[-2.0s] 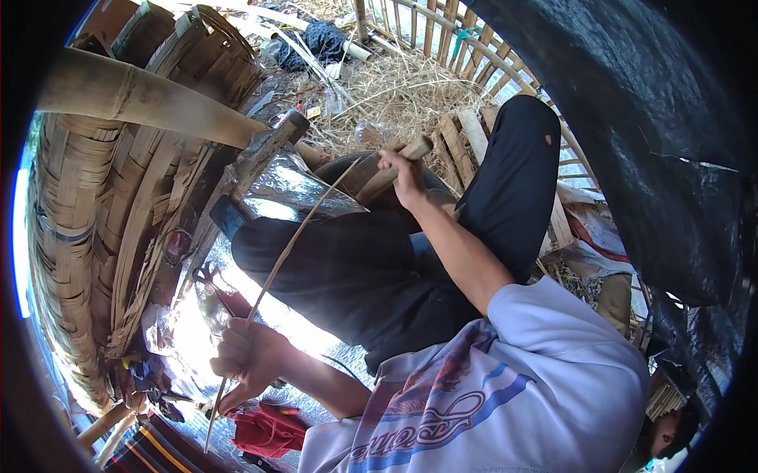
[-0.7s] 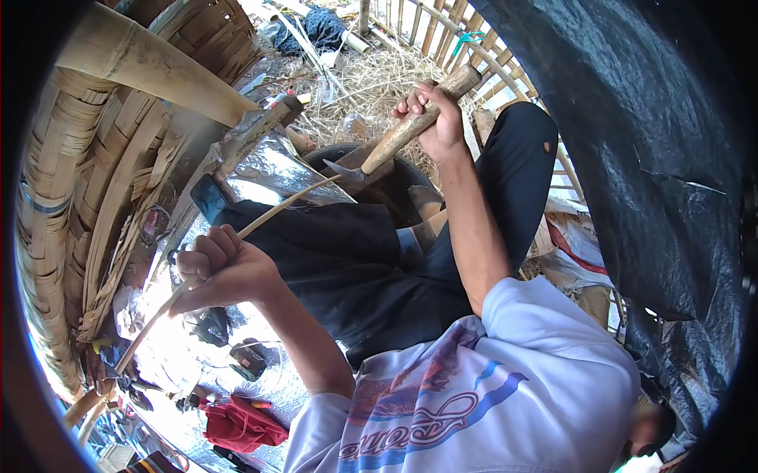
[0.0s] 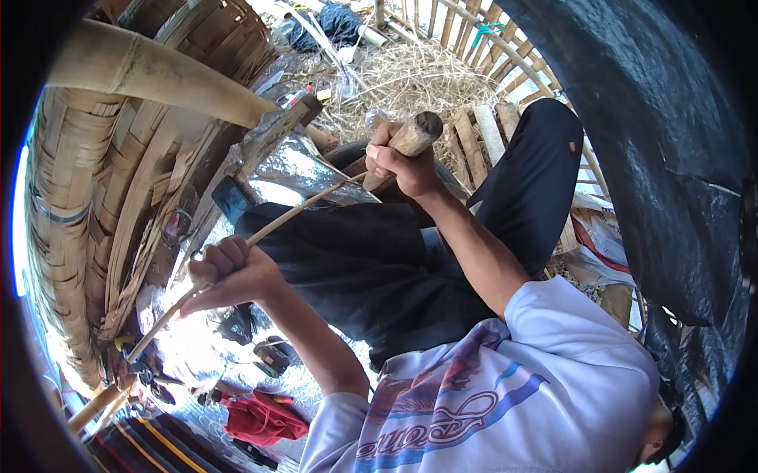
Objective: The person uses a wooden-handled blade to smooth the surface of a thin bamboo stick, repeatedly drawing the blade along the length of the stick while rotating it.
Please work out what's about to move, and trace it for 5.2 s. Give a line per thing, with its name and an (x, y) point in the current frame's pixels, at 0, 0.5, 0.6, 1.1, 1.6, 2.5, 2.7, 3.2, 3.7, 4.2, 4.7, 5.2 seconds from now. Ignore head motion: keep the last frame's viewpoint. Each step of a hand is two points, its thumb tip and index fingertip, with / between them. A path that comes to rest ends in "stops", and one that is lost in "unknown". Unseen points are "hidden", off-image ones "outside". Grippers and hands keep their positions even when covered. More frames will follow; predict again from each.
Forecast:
thin bamboo stick: (246, 244) (265, 236) (261, 228) (253, 213) (251, 218) (259, 216) (254, 222) (258, 214) (260, 218) (257, 217) (253, 210) (243, 213)
wooden-handled knife: (388, 163) (390, 164) (398, 150) (405, 144) (391, 146) (397, 142) (393, 147) (397, 152) (399, 152) (388, 158) (395, 148) (407, 142)
left hand: (179, 318)/(215, 278) (191, 321)/(229, 271) (189, 320)/(228, 269) (168, 290)/(211, 248) (170, 297)/(211, 252) (175, 306)/(215, 257) (172, 308)/(211, 261) (176, 308)/(216, 257) (176, 307)/(221, 258) (181, 313)/(222, 262) (175, 310)/(216, 254) (166, 296)/(211, 250)
right hand: (368, 155)/(379, 158) (369, 156)/(380, 165) (373, 149)/(380, 156) (395, 122)/(403, 129) (376, 134)/(382, 140) (380, 137)/(382, 141) (374, 135)/(378, 141) (383, 137)/(390, 141) (386, 136)/(391, 142) (373, 148)/(380, 154) (381, 137)/(386, 142) (393, 123)/(398, 127)

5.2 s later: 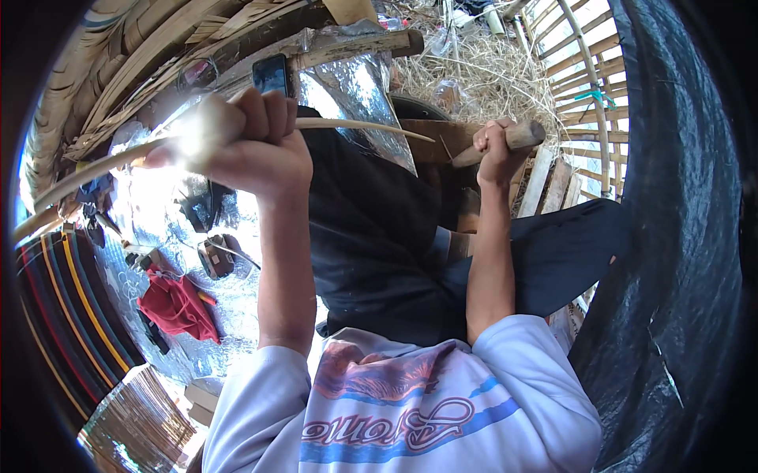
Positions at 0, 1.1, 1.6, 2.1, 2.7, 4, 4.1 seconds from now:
thin bamboo stick: (297, 123) (287, 141) (285, 157) (286, 161) (292, 152) (290, 150) (289, 145)
wooden-handled knife: (486, 148) (470, 143) (463, 146) (465, 144) (470, 147) (476, 151) (472, 144)
left hand: (143, 184)/(228, 143) (145, 215)/(217, 174) (150, 226)/(217, 184) (153, 235)/(219, 191) (152, 228)/(218, 185) (151, 215)/(220, 175) (152, 213)/(221, 174)
right hand: (487, 122)/(488, 129) (467, 123)/(469, 128) (464, 121)/(464, 130) (460, 124)/(461, 132) (467, 128)/(469, 137) (473, 123)/(475, 130) (473, 123)/(475, 130)

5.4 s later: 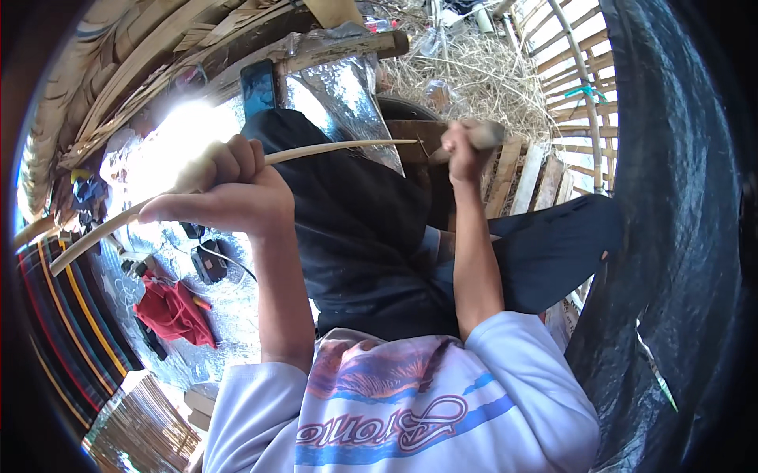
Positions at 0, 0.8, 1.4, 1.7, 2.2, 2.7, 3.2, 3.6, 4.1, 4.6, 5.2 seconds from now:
thin bamboo stick: (267, 160) (272, 168) (279, 159) (278, 158) (284, 160) (264, 148) (228, 173) (247, 184) (253, 183) (256, 196) (257, 194)
wooden-handled knife: (458, 147) (464, 151) (453, 152) (455, 153) (443, 145) (471, 151) (471, 152) (480, 151) (548, 163) (491, 138) (452, 139)
left hand: (141, 229)/(204, 191) (146, 249)/(210, 200) (141, 235)/(209, 189) (141, 237)/(209, 189) (141, 234)/(216, 189) (142, 186)/(210, 166) (254, 132)/(261, 170) (252, 145)/(260, 185) (266, 144)/(271, 180) (279, 153)/(283, 191) (279, 153)/(291, 184)
right hand: (453, 126)/(456, 131) (474, 135)/(474, 140) (448, 128)/(449, 137) (442, 134)/(441, 146) (428, 134)/(429, 146) (474, 123)/(474, 130) (482, 123)/(481, 137) (504, 127)/(507, 129) (632, 166)/(617, 174) (512, 108)/(515, 115) (445, 121)/(449, 128)

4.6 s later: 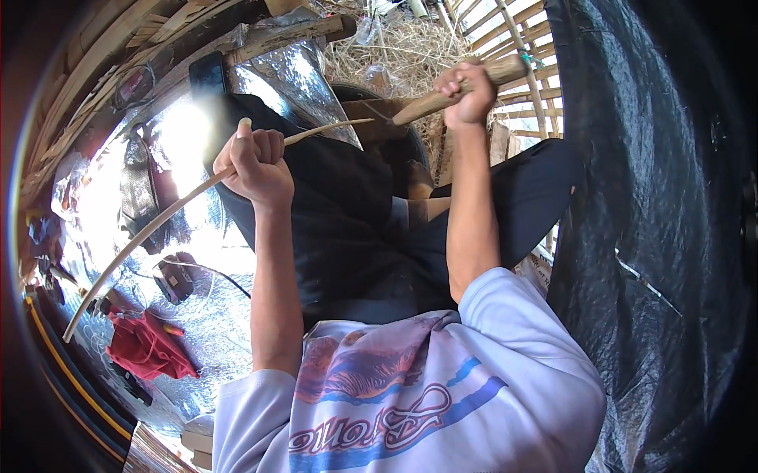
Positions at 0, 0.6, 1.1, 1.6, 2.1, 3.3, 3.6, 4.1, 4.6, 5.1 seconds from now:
thin bamboo stick: (220, 176) (223, 172) (222, 176) (332, 272) (279, 220) (272, 143) (266, 153) (263, 163) (264, 113) (223, 132)
wooden-handled knife: (444, 97) (407, 103) (415, 108) (425, 83) (336, 37) (321, 116) (314, 115) (308, 121) (424, 80) (452, 130)
left hand: (242, 126)/(249, 168) (243, 125)/(257, 157) (239, 129)/(253, 162) (384, 176)/(380, 171) (378, 227)/(386, 172) (384, 168)/(374, 137) (382, 167)/(370, 133) (374, 168)/(366, 140) (340, 112)/(349, 105) (291, 93)/(300, 126)
right hand: (462, 67)/(464, 73) (398, 87)/(403, 93) (414, 87)/(417, 93) (418, 62)/(420, 68) (300, 39)/(318, 38) (294, 131)/(304, 110) (289, 130)/(295, 108) (285, 131)/(293, 116) (399, 49)/(401, 59) (454, 112)/(451, 120)

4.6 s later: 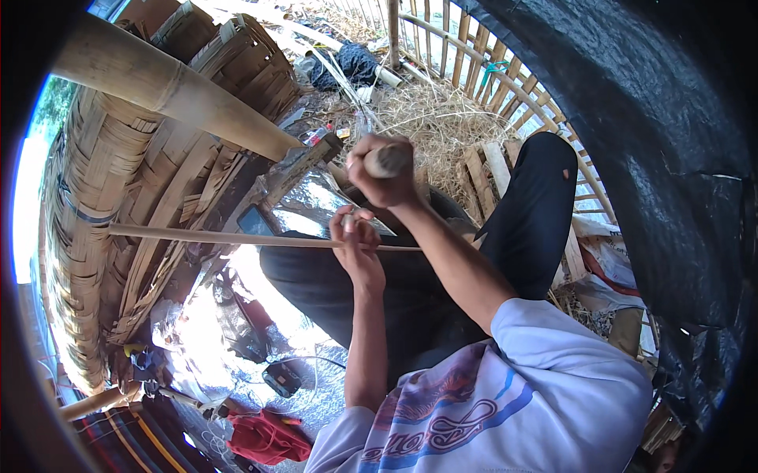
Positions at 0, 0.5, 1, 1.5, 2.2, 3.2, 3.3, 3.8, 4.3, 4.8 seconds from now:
thin bamboo stick: (296, 242) (278, 263) (303, 295) (318, 300) (351, 301) (338, 300) (335, 301) (333, 298) (330, 295) (320, 295)
wooden-handled knife: (379, 169) (448, 181) (427, 200) (417, 196) (421, 195) (418, 199) stops
left hand: (344, 220)/(352, 210) (311, 219)/(332, 238) (324, 233)/(343, 252) (337, 237)/(352, 258) (367, 238)/(372, 262) (356, 238)/(364, 262) (352, 238)/(360, 262) (350, 236)/(359, 261) (346, 232)/(360, 255) (340, 235)/(353, 256)
right hand: (348, 160)/(356, 165) (441, 165)/(442, 173) (414, 190)/(419, 198) (405, 189)/(412, 198) (411, 190)/(417, 198) (406, 193)/(413, 200) (403, 193)/(409, 200) (404, 198)/(409, 204) (399, 205)/(406, 210) (408, 189)/(411, 194)

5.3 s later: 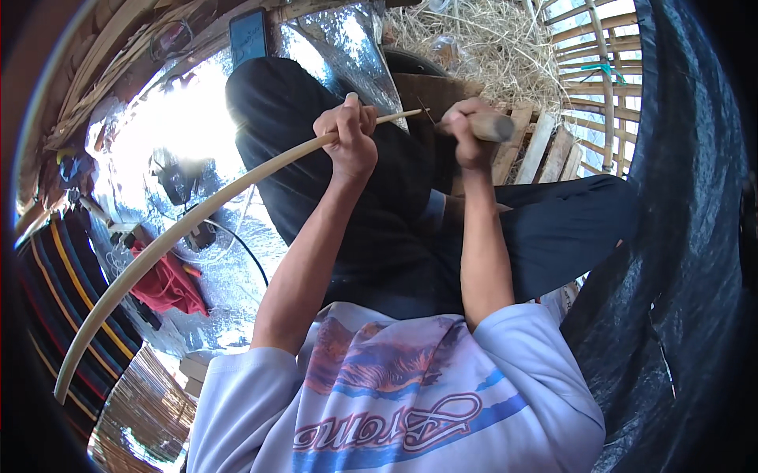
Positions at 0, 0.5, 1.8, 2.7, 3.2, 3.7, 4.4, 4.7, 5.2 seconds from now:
thin bamboo stick: (278, 161) (269, 142) (272, 123) (266, 95) (268, 92) (267, 86) (272, 67) (276, 66) (278, 62)
wooden-handled knife: (462, 127) (472, 130) (457, 129) (464, 122) (492, 119) (456, 126) (468, 122) (475, 131) (457, 125)
left hand: (349, 98)/(352, 135) (340, 85)/(346, 120) (335, 76)/(342, 113) (331, 58)/(333, 93) (330, 55)/(338, 92) (335, 57)/(337, 92) (341, 50)/(345, 83) (342, 48)/(346, 82) (338, 40)/(344, 71)
right hand: (452, 116)/(453, 125) (474, 115)/(468, 122) (454, 116)/(452, 120) (477, 102)/(477, 105) (505, 102)/(500, 105) (456, 104)/(457, 101) (472, 104)/(470, 106) (475, 120)/(471, 117) (449, 100)/(445, 111)

